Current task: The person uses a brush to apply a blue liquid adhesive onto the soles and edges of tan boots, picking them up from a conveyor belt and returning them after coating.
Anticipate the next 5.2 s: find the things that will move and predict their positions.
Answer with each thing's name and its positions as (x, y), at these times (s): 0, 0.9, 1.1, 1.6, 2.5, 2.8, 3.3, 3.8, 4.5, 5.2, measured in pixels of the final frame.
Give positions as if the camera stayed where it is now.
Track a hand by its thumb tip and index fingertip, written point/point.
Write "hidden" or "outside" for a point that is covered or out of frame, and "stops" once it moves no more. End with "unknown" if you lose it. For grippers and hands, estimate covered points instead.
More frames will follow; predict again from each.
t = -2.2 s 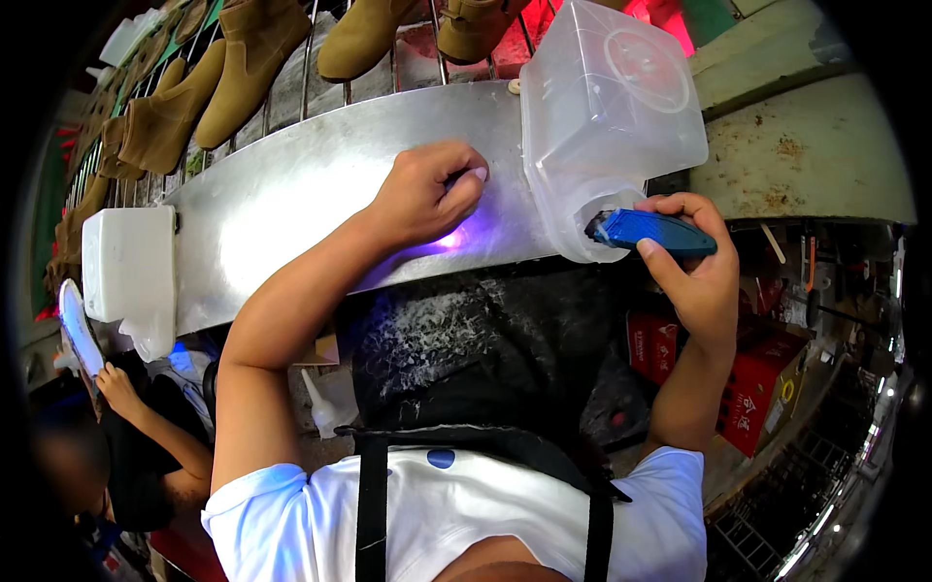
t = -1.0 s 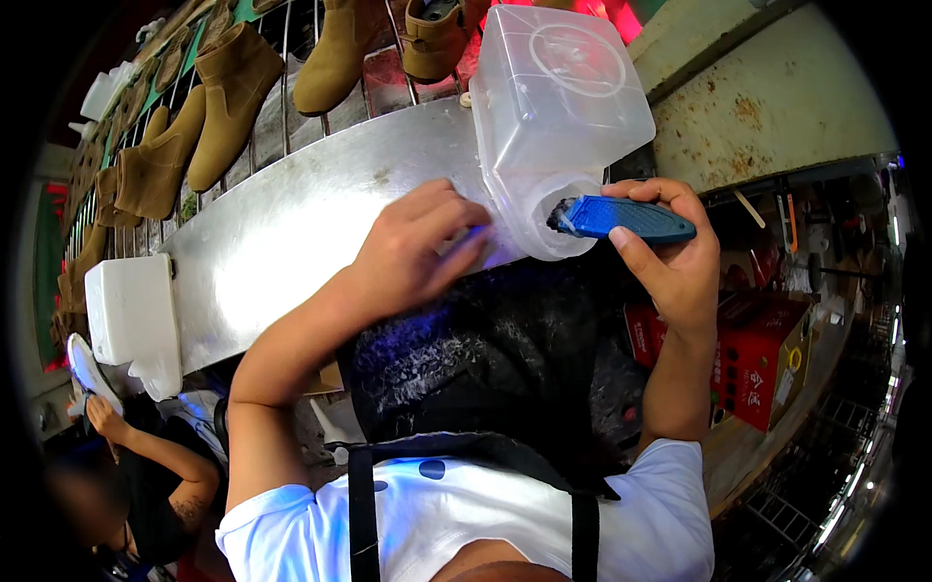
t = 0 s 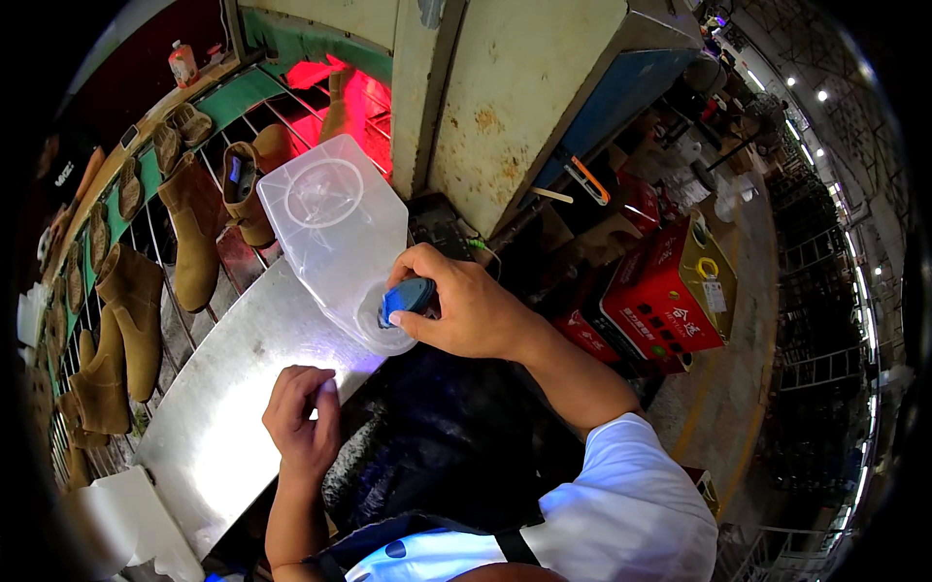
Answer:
blue-handled glue brush: (406, 298) (404, 301) (390, 296) (383, 299) (383, 299) (383, 299) (383, 299) (383, 299) (383, 299) (384, 324)
tan suede ankle boot: (84, 351) (84, 351) (84, 351) (84, 351) (84, 351) (84, 351) (84, 351) (83, 354) (54, 318) (235, 408)
left hand: (324, 383)/(329, 379) (293, 414)/(286, 410) (309, 417)/(295, 409) (334, 430)/(312, 418) (341, 445)/(331, 433) (350, 440)/(330, 423) (297, 415)/(295, 404) (63, 352)/(49, 371) unknown
right hand: (399, 319)/(400, 273) (404, 307)/(398, 264) (395, 289)/(397, 237) (346, 433)/(332, 425) (371, 436)/(364, 430) (366, 436)/(363, 429) (420, 402)/(417, 397) (460, 354)/(463, 367) (484, 355)/(468, 354) (400, 333)/(367, 301)

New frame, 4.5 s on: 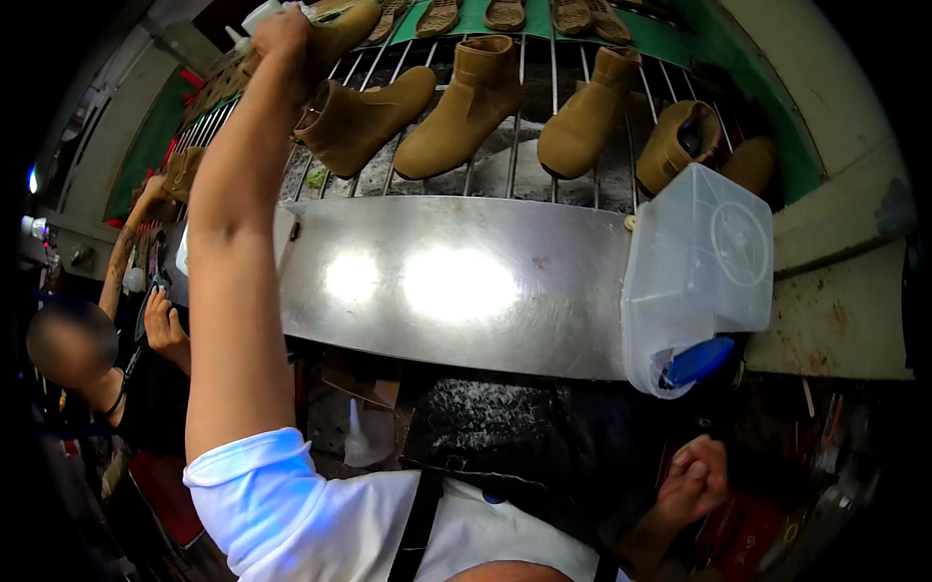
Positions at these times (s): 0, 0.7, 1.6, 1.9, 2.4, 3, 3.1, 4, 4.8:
blue-handled glue brush: (698, 361) (680, 377) (706, 380) (674, 433) (542, 399) (517, 448) (550, 374) (551, 387) (528, 429)
tan suede ankle boot: (329, 32) (494, 285) (483, 265) (445, 360) (466, 407) (453, 405) (457, 406) (466, 414) (461, 416)
left hand: (298, 2)/(277, 20) (457, 249)/(437, 251) (478, 344)/(502, 214) (418, 287)/(484, 295) (447, 327)/(498, 338) (434, 320)/(492, 339) (443, 322)/(503, 347) (450, 332)/(506, 355) (433, 329)/(503, 349)
right hand: (699, 464)/(689, 449) (675, 390)/(690, 352) (713, 359)/(705, 377) (674, 407)/(675, 424) (558, 430)/(551, 397) (520, 473)/(501, 440) (544, 420)/(536, 383) (542, 424)/(563, 406) (539, 445)/(550, 412)

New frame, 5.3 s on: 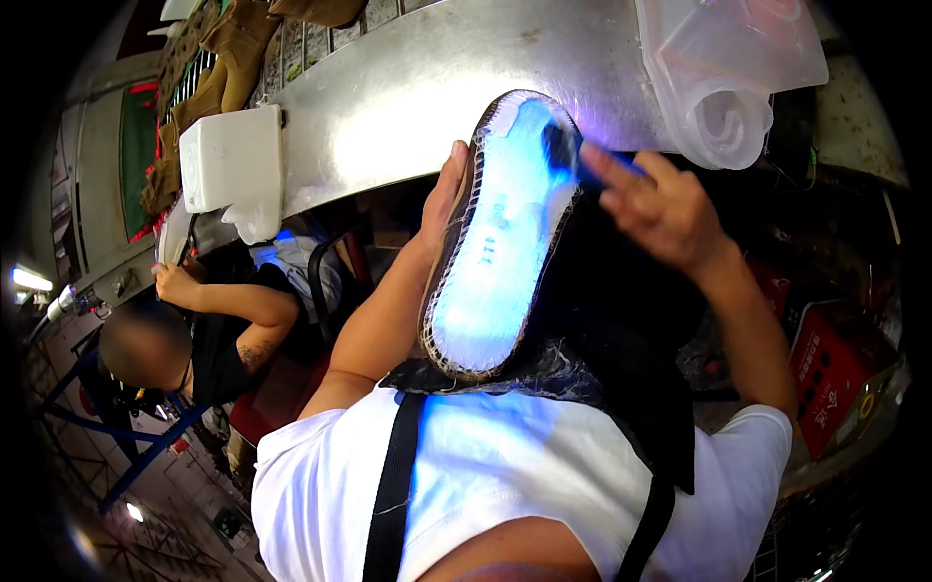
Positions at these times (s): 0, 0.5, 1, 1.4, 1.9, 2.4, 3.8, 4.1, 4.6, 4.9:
blue-handled glue brush: (594, 163) (551, 276) (605, 169) (601, 172) (629, 148) (612, 221) (609, 204) (644, 170) (604, 181) (619, 162)
right hand: (601, 210)/(576, 169) (571, 290)/(542, 247) (600, 207)/(615, 161) (603, 210)/(627, 197) (631, 169)/(640, 164) (640, 214)/(635, 202) (623, 263)/(613, 194) (709, 163)/(655, 195) (610, 224)/(610, 152) (592, 182)/(594, 131)

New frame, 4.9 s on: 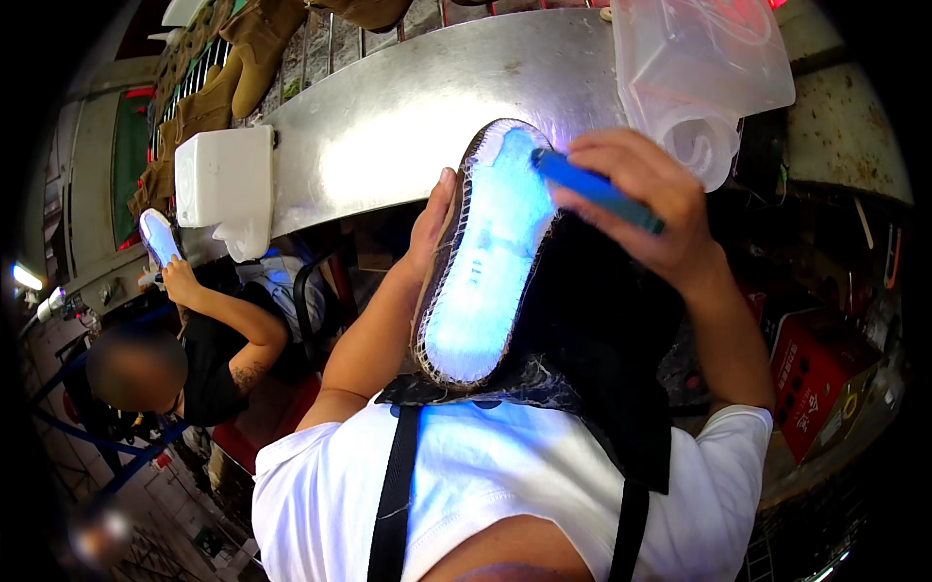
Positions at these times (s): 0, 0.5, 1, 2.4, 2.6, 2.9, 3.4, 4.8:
blue-handled glue brush: (596, 191) (589, 222) (649, 194) (548, 318) (538, 354) (554, 316) (587, 226) (666, 223)
tan suede ankle boot: (485, 253) (492, 256) (490, 253) (489, 250) (491, 252) (489, 250) (490, 252) (467, 119)
left hand: (441, 161)/(513, 166) (446, 166)/(510, 177) (446, 165)/(511, 171) (439, 165)/(512, 170) (438, 166)/(510, 174) (439, 166)/(511, 170) (442, 161)/(513, 167) (462, 44)/(426, 32)
right hand: (570, 209)/(573, 161) (601, 227)/(574, 192) (669, 174)/(628, 163) (532, 348)/(518, 308) (532, 342)/(515, 311) (538, 327)/(519, 293) (568, 247)/(557, 204) (658, 286)/(697, 218)

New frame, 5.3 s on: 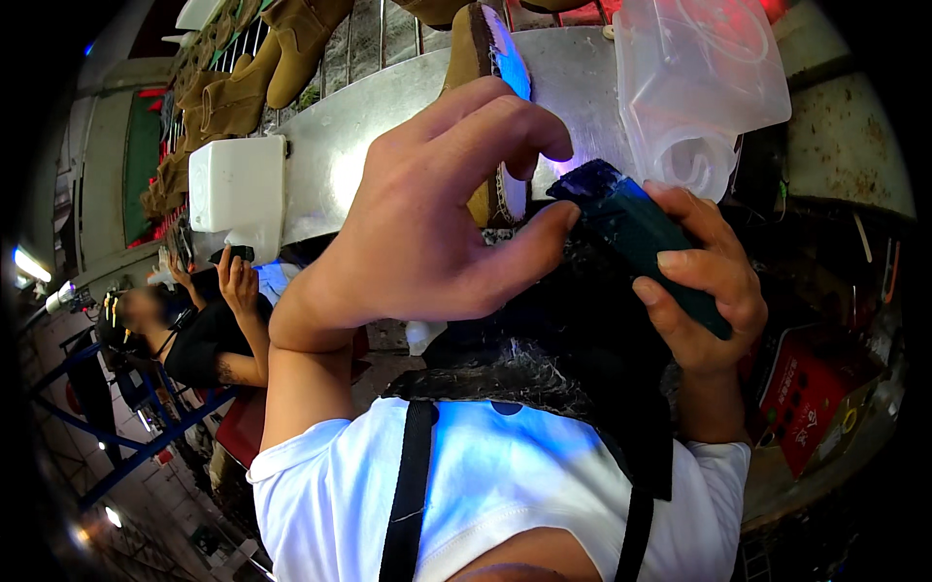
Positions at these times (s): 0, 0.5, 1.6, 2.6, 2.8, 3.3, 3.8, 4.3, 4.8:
blue-handled glue brush: (641, 244) (642, 253) (658, 241) (701, 249) (702, 246) (710, 250) (717, 251) (721, 253) (725, 256)
left hand: (540, 214)/(552, 158) (547, 212)/(565, 176) (490, 140)/(495, 116) (481, 106)/(513, 103) (485, 134)/(524, 121) (513, 204)/(530, 167) (505, 94)/(492, 39) (544, 142)/(548, 131) (542, 222)/(539, 219)
right hand: (636, 286)/(659, 252) (634, 303)/(645, 281) (653, 290)/(686, 250) (688, 281)/(721, 253) (694, 274)/(723, 238) (706, 281)/(735, 241) (715, 282)/(747, 246) unknown

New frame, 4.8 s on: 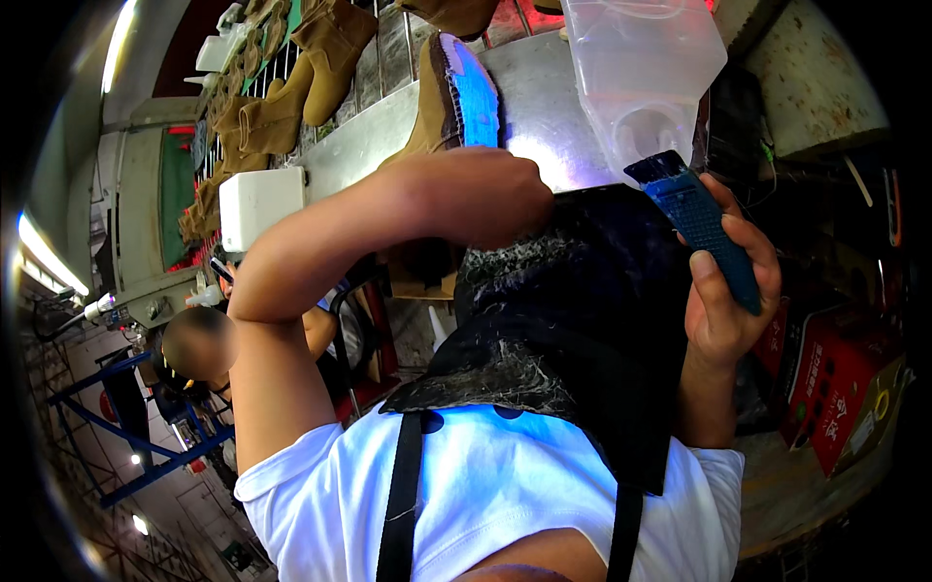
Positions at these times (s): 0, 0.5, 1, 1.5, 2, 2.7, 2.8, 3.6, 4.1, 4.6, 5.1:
blue-handled glue brush: (696, 226) (709, 230) (715, 234) (717, 226) (701, 254) (711, 249) (710, 249) (737, 139) (671, 149) (676, 149) (682, 148)
tan suede ankle boot: (447, 124) (447, 124) (447, 124) (447, 124) (447, 124) (447, 124) (447, 124) (448, 151) (355, 68) (398, 49) (388, 115)
left hand: (517, 220)/(514, 218) (538, 295)/(530, 287) (496, 316)/(492, 302) (497, 277)/(511, 275) (504, 274)/(488, 249) (446, 267)/(453, 280) (445, 265)/(450, 283) (473, 44)/(444, 44) (354, 40)/(240, 59) (434, 118)/(411, 62) (410, 150)/(411, 110)
right hand: (703, 261)/(732, 219) (718, 262)/(742, 212) (725, 264)/(743, 216) (724, 256)/(747, 205) (705, 277)/(720, 229) (716, 274)/(730, 230) (717, 274)/(731, 230) (753, 137)/(750, 120) (664, 153)/(676, 137) (671, 150)/(676, 133) (678, 154)/(681, 134)

